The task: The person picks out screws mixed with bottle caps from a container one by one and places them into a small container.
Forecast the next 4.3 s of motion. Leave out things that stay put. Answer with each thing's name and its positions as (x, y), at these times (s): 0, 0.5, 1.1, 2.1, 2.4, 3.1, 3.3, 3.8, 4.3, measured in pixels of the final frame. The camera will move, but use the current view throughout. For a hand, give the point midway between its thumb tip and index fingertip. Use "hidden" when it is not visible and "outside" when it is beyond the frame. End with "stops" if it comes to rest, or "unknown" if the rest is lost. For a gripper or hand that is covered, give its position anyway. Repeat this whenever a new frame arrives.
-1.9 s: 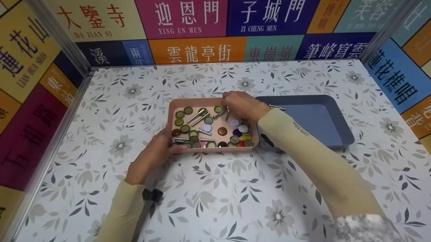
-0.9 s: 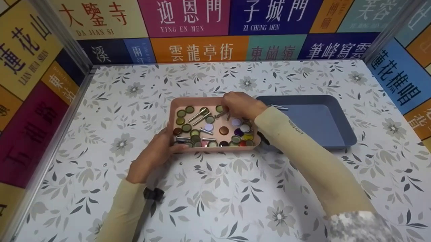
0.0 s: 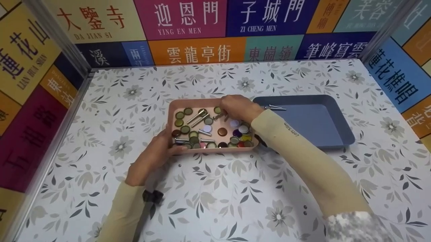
silver screw: (227, 117) (227, 118) (226, 117) (230, 110) (234, 107) (251, 102) (254, 102) (261, 107) (268, 111)
right hand: (229, 115) (230, 115) (230, 114) (239, 108) (244, 105) (260, 99) (262, 100) (270, 104) (277, 107)

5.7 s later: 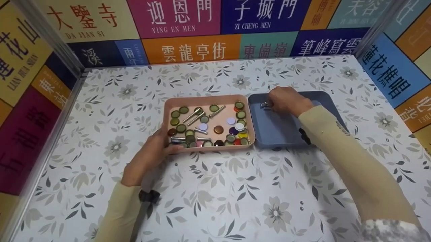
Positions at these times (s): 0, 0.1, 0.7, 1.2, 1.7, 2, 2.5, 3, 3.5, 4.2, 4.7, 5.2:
right hand: (278, 105) (278, 105) (279, 104) (279, 103) (272, 100) (267, 99) (259, 97) (245, 99) (237, 102) (225, 105) stops

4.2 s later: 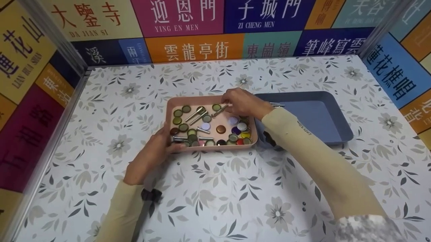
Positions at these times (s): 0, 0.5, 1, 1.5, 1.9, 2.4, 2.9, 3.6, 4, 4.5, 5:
silver screw: (220, 111) (220, 111) (220, 111) (219, 111) (219, 112) (220, 113) (220, 113) (221, 110) (224, 108) (229, 104) (240, 104)
right hand: (227, 104) (227, 104) (227, 103) (231, 107) (233, 108) (231, 109) (231, 108) (232, 107) (234, 104) (241, 102) (251, 100)

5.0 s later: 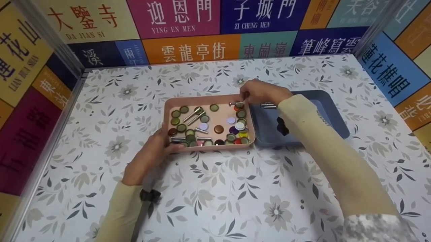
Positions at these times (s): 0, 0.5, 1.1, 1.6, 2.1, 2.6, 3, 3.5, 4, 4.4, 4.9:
silver screw: (237, 104) (248, 101) (255, 102) (262, 103) (267, 107) (269, 109) stops
right hand: (248, 99) (259, 99) (265, 100) (272, 101) (279, 105) (280, 106) (281, 107) (282, 106) (281, 106) (280, 106) (274, 107)

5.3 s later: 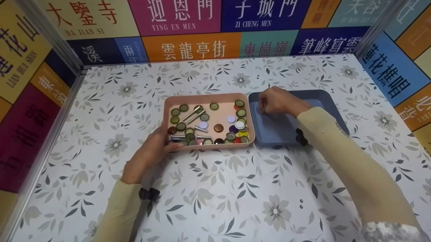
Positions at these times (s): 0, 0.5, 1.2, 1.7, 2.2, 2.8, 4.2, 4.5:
right hand: (268, 106) (260, 103) (247, 107) (234, 114) (223, 119) (215, 127) (212, 135) (212, 132)

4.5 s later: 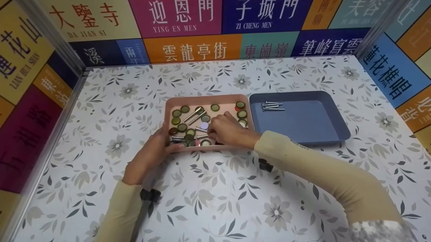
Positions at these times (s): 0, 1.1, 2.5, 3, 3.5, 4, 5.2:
silver screw: (203, 137) (223, 121) (260, 111) (269, 111) stops
right hand: (213, 133) (233, 118) (270, 108) (279, 108) (283, 109) (281, 110) (280, 107)

